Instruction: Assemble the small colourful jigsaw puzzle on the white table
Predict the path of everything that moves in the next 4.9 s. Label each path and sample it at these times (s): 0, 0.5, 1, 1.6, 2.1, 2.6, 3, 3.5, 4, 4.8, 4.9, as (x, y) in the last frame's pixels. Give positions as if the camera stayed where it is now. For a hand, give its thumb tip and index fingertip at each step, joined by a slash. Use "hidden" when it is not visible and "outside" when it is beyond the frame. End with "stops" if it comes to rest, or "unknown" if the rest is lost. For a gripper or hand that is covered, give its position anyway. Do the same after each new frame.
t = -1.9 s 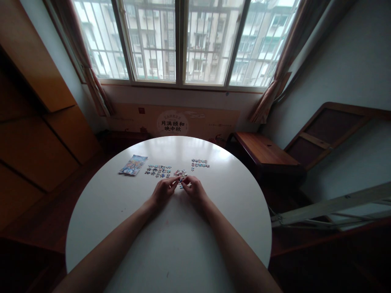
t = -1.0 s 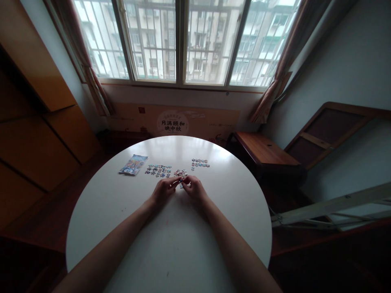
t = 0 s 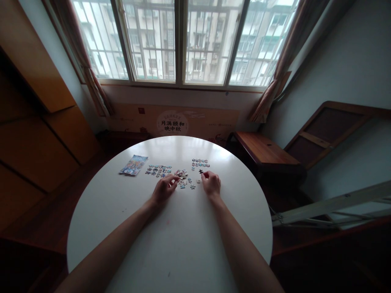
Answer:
left hand: (176, 182)/(180, 181) (178, 182)/(181, 182) (179, 183)/(182, 181) (180, 187)/(183, 185) (180, 187)/(182, 187) (180, 189)/(184, 184) (180, 189)/(184, 187) (180, 190)/(183, 188) (180, 189)/(184, 187) (181, 184)/(181, 182) (179, 182)/(179, 182)
right hand: (203, 174)/(202, 177) (204, 177)/(202, 175) (197, 175)/(198, 172) (193, 176)/(196, 171) (196, 174)/(198, 168) (198, 176)/(194, 175) (197, 176)/(194, 175) (190, 180)/(190, 176) (185, 185)/(185, 182) (189, 176)/(188, 179) (187, 177)/(187, 182)

